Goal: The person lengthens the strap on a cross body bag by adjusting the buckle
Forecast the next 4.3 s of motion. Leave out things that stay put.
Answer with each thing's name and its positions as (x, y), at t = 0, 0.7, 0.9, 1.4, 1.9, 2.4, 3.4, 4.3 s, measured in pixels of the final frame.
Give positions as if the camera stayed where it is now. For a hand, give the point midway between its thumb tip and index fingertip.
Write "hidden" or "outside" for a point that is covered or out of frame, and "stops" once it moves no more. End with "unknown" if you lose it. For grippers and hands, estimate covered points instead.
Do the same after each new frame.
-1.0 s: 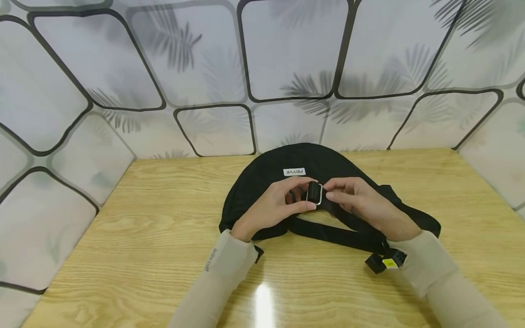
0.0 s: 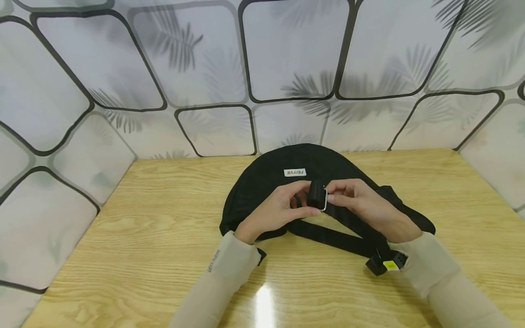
left hand: (320, 201) (306, 187) (309, 192) (313, 199) (309, 197) (320, 205) (313, 205) (312, 202)
right hand: (324, 200) (328, 196) (328, 196) (325, 198) (327, 196) (324, 196) (312, 196) (319, 196)

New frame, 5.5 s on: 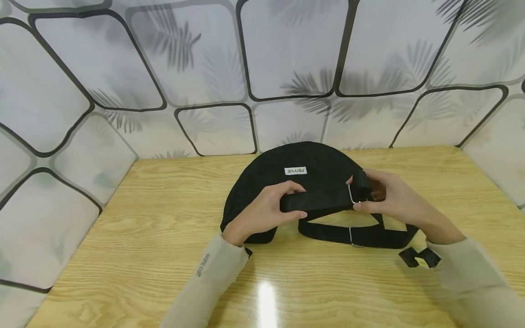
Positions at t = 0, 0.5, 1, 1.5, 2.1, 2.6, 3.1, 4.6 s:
left hand: (306, 204) (301, 205) (295, 205) (289, 205) (296, 213) (310, 204) (337, 206) (327, 215)
right hand: (349, 195) (361, 198) (377, 200) (388, 202) (383, 210) (400, 209) (403, 224) (393, 232)

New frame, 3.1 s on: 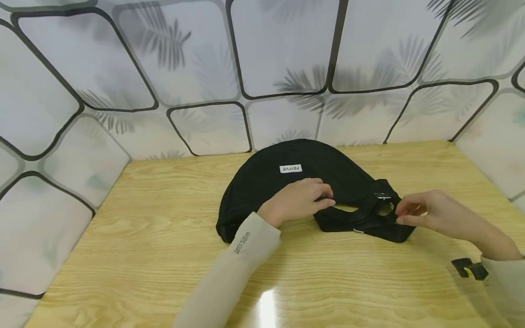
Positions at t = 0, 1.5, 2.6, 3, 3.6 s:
left hand: (333, 203) (322, 212) (275, 228) (259, 238) (236, 241)
right hand: (397, 219) (388, 228) (388, 219) (396, 214) (408, 208)

